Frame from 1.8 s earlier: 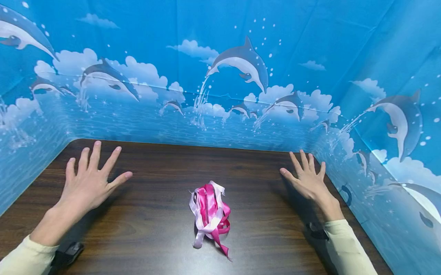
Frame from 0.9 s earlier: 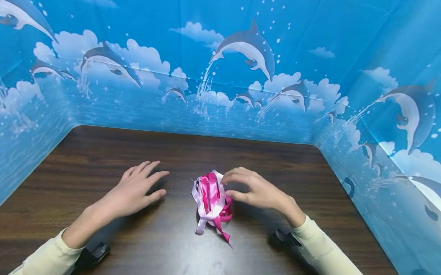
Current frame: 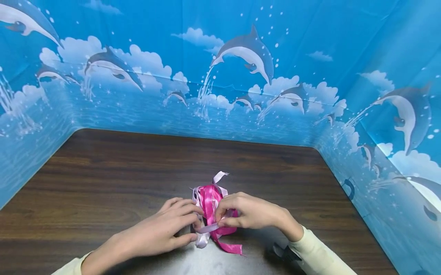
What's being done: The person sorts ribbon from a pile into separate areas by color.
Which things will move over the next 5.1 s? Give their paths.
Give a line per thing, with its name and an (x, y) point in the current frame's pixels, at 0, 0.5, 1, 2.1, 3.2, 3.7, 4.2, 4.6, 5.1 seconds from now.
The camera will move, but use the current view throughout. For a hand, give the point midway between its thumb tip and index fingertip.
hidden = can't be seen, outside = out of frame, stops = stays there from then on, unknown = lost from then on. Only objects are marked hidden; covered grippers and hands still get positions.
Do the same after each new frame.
lavender satin ribbon: (209, 228) (207, 208) (212, 191) (211, 165) (208, 145) (212, 141) (212, 140) (210, 143) (210, 147)
left hand: (194, 235) (187, 216) (177, 200) (148, 170) (126, 138) (134, 133) (138, 133) (139, 136) (140, 140)
right hand: (214, 225) (224, 207) (247, 184) (283, 158) (284, 151) (282, 148) (277, 145) (270, 146) (270, 148)

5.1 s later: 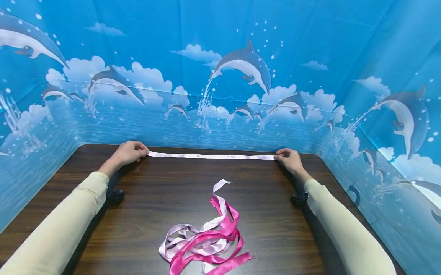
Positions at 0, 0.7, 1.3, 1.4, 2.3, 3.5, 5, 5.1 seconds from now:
long lavender satin ribbon: (192, 229) (192, 229) (192, 229) (192, 229) (189, 226) (194, 204) (196, 178) (196, 174)
left hand: (142, 152) (129, 145) (143, 171) (148, 175) (174, 226) (183, 209) (164, 190) (161, 185)
right hand: (271, 155) (275, 155) (249, 176) (241, 182) (205, 211) (197, 213) (247, 162) (252, 157)

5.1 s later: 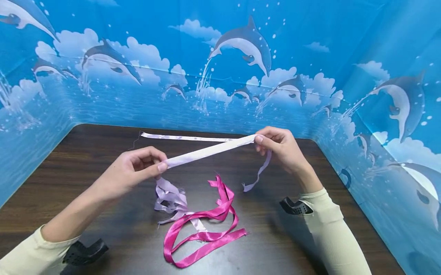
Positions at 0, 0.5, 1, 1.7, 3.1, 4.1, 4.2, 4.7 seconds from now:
long lavender satin ribbon: (195, 156) (192, 140) (195, 136) (192, 140) (197, 144) (198, 147) stops
left hand: (160, 166) (140, 148) (120, 140) (106, 139) (108, 135) (116, 141) (115, 140) (101, 134)
right hand: (250, 140) (259, 131) (261, 132) (267, 138) (282, 148) (285, 148) (286, 148) (284, 142)

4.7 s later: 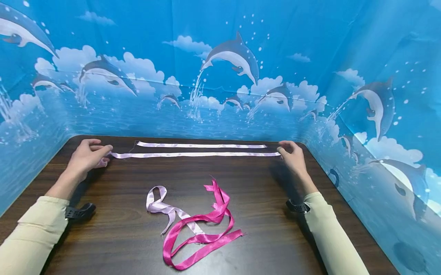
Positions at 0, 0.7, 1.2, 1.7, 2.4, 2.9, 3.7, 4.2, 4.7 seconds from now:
lavender satin ribbon: (156, 205) (156, 205) (157, 204) (165, 193) (172, 184) (176, 171) (187, 154) (200, 155) (204, 155)
left hand: (98, 143) (143, 181) (156, 207) (167, 193) (170, 186) (159, 170) (139, 155) (135, 155) (129, 157)
right hand: (274, 145) (230, 168) (209, 179) (184, 191) (180, 195) (203, 172) (239, 148) (260, 150) (269, 148)

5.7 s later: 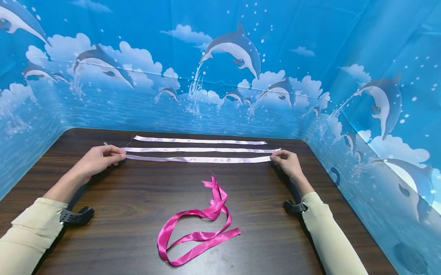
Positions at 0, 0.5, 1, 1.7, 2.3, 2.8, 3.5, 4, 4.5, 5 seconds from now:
hot pink satin ribbon: (167, 228) (167, 228) (167, 228) (167, 228) (167, 228) (172, 222) (192, 212) (203, 199) (202, 184) (196, 166)
left hand: (121, 154) (124, 155) (119, 151) (134, 147) (161, 170) (180, 194) (196, 210) (186, 198) (175, 182) (153, 158)
right hand: (267, 157) (267, 157) (270, 154) (250, 154) (216, 201) (215, 209) (211, 209) (224, 200) (238, 185) (247, 171)

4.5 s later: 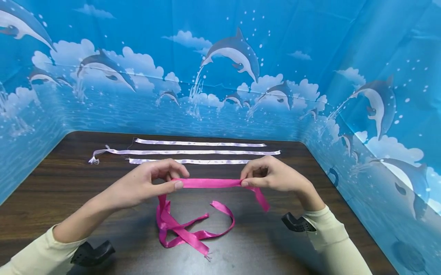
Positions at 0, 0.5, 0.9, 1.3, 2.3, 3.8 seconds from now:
hot pink satin ribbon: (203, 183) (198, 166) (199, 160) (198, 158) (199, 168) (199, 173)
left hand: (177, 181) (155, 158) (140, 147) (130, 144) (121, 166) (120, 161)
right hand: (238, 184) (247, 172) (256, 166) (258, 167) (270, 170) (264, 160)

